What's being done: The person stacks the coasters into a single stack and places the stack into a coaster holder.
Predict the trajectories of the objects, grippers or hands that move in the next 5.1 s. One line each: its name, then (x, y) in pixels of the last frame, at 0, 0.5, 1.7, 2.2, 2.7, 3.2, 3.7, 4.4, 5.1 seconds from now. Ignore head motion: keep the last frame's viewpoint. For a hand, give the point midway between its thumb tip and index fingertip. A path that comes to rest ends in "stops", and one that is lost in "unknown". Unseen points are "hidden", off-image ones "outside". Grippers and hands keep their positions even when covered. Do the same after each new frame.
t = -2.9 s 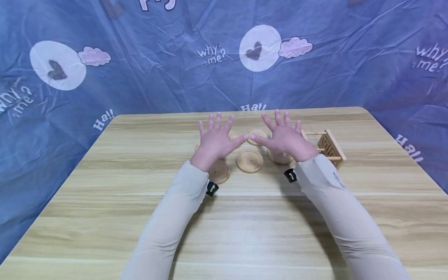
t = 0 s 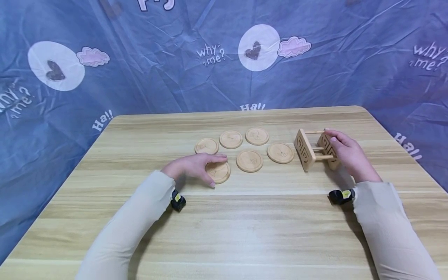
round wooden coaster: (217, 172) (217, 172) (220, 172) (223, 171) (230, 170) (237, 166) (246, 159) (252, 157) (252, 159)
left hand: (225, 173) (225, 173) (227, 174) (230, 172) (238, 170) (245, 166) (255, 156) (260, 153) (261, 155)

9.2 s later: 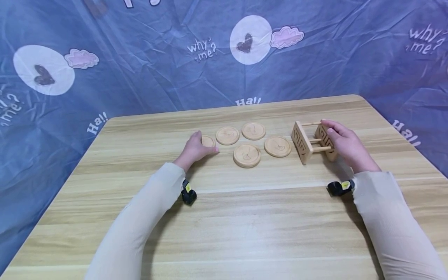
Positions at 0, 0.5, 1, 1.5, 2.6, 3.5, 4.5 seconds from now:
round wooden coaster: (204, 145) (204, 144) (204, 144) (204, 144) (207, 143) (213, 143) (223, 145)
left hand: (212, 140) (211, 140) (211, 141) (211, 140) (213, 139) (220, 140) (231, 142)

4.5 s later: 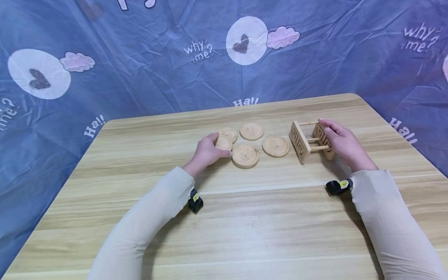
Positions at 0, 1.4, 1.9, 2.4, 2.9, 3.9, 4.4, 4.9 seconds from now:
round wooden coaster: (221, 145) (240, 151) (246, 152) stops
left hand: (229, 142) (249, 150) (255, 150) (255, 151) (254, 144) (232, 131) stops

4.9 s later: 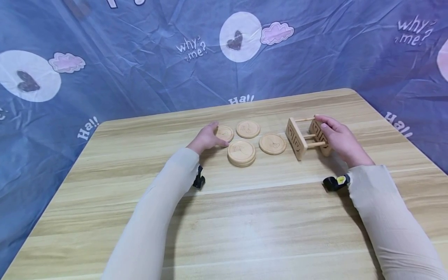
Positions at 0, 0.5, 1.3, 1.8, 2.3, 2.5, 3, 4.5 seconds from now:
round wooden coaster: (223, 135) (222, 134) (225, 134) (225, 134) (226, 133) (226, 132) (223, 130) (240, 145)
left hand: (227, 132) (227, 134) (229, 133) (229, 132) (229, 131) (230, 130) (228, 128) (246, 144)

